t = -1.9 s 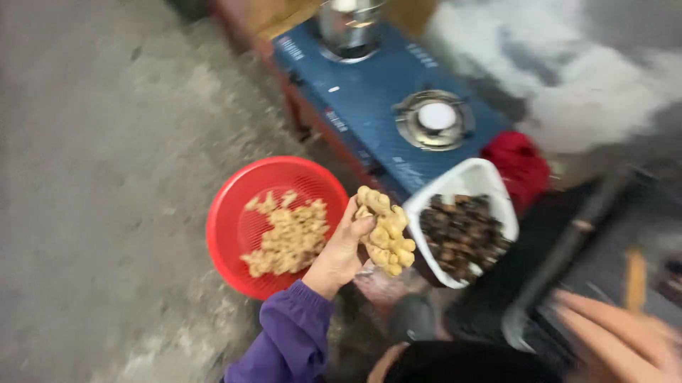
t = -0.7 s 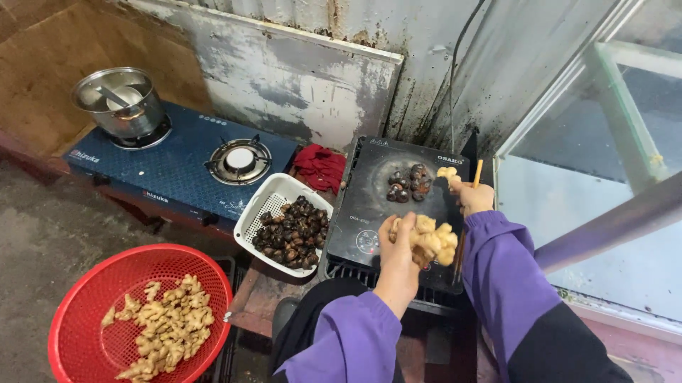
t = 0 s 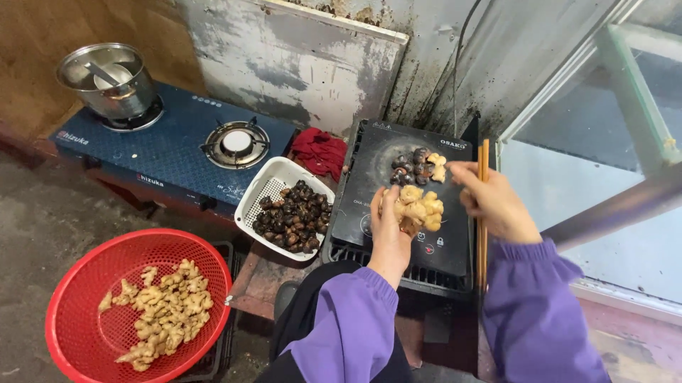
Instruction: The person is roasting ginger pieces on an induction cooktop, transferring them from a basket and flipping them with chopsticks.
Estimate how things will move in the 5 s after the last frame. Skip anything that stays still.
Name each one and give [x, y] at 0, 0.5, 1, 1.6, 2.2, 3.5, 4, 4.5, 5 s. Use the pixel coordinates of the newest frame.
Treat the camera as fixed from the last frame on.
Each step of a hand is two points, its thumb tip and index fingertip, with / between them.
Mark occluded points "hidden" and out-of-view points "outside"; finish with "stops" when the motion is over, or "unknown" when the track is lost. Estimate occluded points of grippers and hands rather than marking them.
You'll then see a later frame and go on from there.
pair of wooden chopsticks: [483, 213] [461, 249] [472, 251] [476, 258] [477, 257] [440, 177] [431, 167] [412, 111] [417, 125]
broad knobby ginger piece: [426, 211] [419, 208] [437, 195] [444, 210] [450, 211] stops
lobed ginger piece: [405, 200] [396, 200] [382, 202] [384, 206] [395, 204] [394, 200] [401, 185] [401, 133] [409, 153]
branched ginger piece: hidden hidden [402, 213] [403, 217] [415, 219] [414, 196] [414, 203] [419, 192] [419, 192]
left hand: [396, 183]/[382, 187] [383, 184]/[370, 186] [378, 191]/[354, 193] [360, 193]/[357, 192] [384, 199]/[369, 186] [382, 202]/[372, 192] [389, 194]/[374, 189] [380, 193]/[379, 190] [396, 197]/[396, 195]
right hand: [449, 164]/[447, 170] [428, 209]/[431, 203] [458, 199]/[459, 195] [462, 207]/[462, 213] [484, 213]/[496, 207] [416, 181]/[420, 181] [409, 182]/[411, 180] [402, 130]/[407, 129] [409, 145]/[410, 142]

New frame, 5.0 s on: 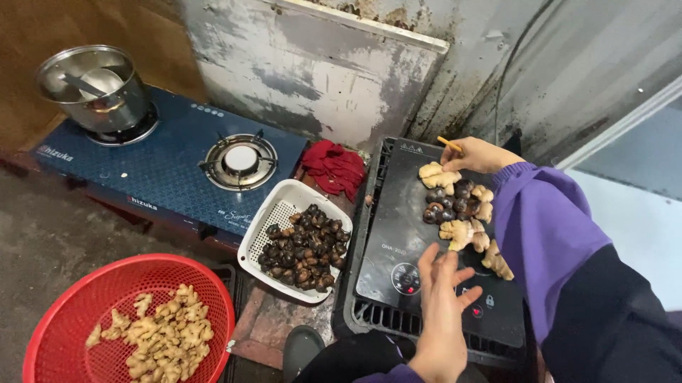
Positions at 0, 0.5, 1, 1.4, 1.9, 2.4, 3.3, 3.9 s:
pair of wooden chopsticks: [452, 146] [493, 163] [515, 188] [534, 210] [530, 236] [533, 331] [562, 224] [514, 223]
broad knobby ginger piece: [496, 260] [496, 260] [496, 260] [496, 260] [504, 254] [496, 280] [396, 218] [405, 188]
left hand: [444, 254]/[438, 244] [428, 249]/[416, 239] [398, 247]/[387, 237] [389, 258]/[377, 249] [398, 263]/[383, 253] [449, 274]/[411, 258] [381, 214]/[374, 206] [401, 197]/[374, 196]

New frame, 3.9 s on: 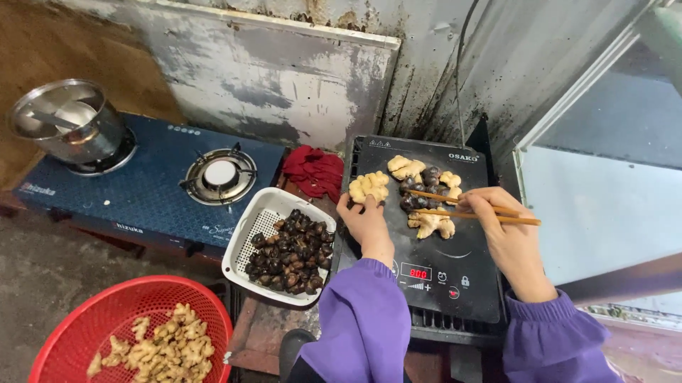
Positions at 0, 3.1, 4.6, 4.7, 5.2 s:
pair of wooden chopsticks: [472, 210] [237, 242] [415, 198] [417, 198] [443, 203]
branched ginger piece: [432, 223] hidden [397, 224] [397, 224] [419, 215]
plump ginger cluster: hidden [147, 337] [351, 219] [353, 217] [387, 224]
left hand: [370, 196]/[345, 198] [137, 346]/[137, 334] [343, 198]/[341, 207] [345, 198]/[343, 207] [376, 202]/[370, 211]
right hand: [472, 193]/[461, 207] [271, 249]/[265, 254] [393, 208]/[418, 199] [396, 212]/[418, 202] [431, 229]/[448, 206]

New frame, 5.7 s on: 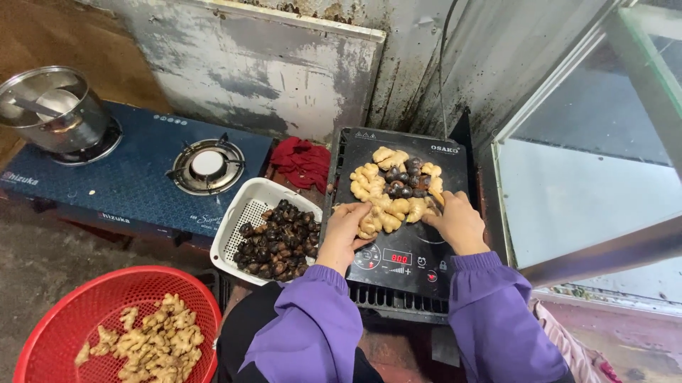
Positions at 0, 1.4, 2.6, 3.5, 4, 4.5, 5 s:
pair of wooden chopsticks: [439, 199] [493, 175] [468, 172] [457, 165] [457, 174] [419, 289] [531, 302]
small forked ginger piece: hidden [455, 190] [441, 196] stops
long tapered ginger piece: hidden hidden hidden [356, 195] [325, 207] [343, 263] [494, 323]
left hand: [371, 201]/[364, 207] [369, 209]/[368, 192] [372, 214]/[369, 198] [362, 211]/[351, 198] [327, 220]/[311, 209] [349, 251]/[323, 233] [484, 282]/[457, 263]
right hand: [425, 220]/[441, 202] [474, 179]/[475, 176] [454, 187]/[457, 185] [469, 140]/[459, 159] [472, 150]/[452, 168] [360, 281]/[363, 237] [507, 334]/[517, 280]

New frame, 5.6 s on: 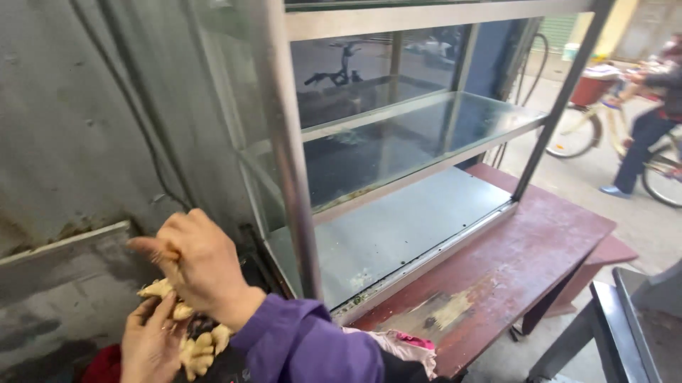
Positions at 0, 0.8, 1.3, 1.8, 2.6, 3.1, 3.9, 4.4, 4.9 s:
pair of wooden chopsticks: [168, 255] [239, 247] [234, 259] [221, 262] [239, 227] [235, 244] [203, 273] [215, 269] [218, 263]
small ginger knob: [226, 290] [226, 290] [225, 291] [210, 286] stops
long tapered ginger piece: [165, 295] [154, 293] [132, 277] [128, 290] [240, 282] [234, 291] stops
left hand: [171, 293]/[162, 300] [156, 290]/[140, 303] [136, 278]/[116, 289] [131, 290]/[112, 302] [237, 286]/[232, 269] [190, 292]/[184, 277] [184, 337]/[183, 331] [205, 321]/[188, 319] [202, 320]/[189, 319]
right hand: [137, 246]/[168, 258] [238, 220]/[244, 237] [230, 235]/[234, 253] [217, 240]/[222, 256] [235, 211]/[238, 226] [230, 220]/[232, 241] [192, 251]/[203, 268] [209, 247]/[219, 260] [210, 242]/[218, 259]

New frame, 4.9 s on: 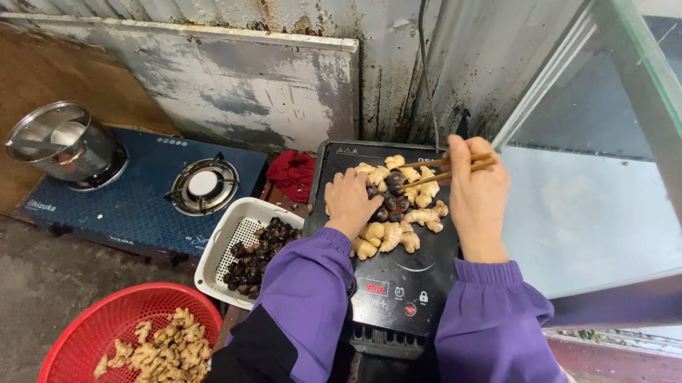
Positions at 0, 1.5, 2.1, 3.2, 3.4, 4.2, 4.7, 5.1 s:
pair of wooden chopsticks: [448, 169] [477, 168] [463, 175] [448, 167] [425, 171] [454, 165] [451, 165] [464, 165]
charred shallot: [394, 180] [411, 181] [408, 186] [388, 184] [388, 184] [395, 181] [394, 180] [393, 186]
left hand: [378, 198]/[367, 188] [404, 204]/[396, 196] [380, 215]/[363, 205] [284, 189]/[261, 171] [260, 192]/[240, 178] [297, 192]/[284, 174] [357, 193]/[352, 176] [354, 192]/[349, 176]
right hand: [457, 135]/[449, 161] [490, 129]/[475, 158] [466, 135]/[457, 165] [465, 131]/[457, 156] [435, 139]/[434, 162] [473, 130]/[459, 156] [466, 129]/[451, 157] [488, 127]/[466, 155]

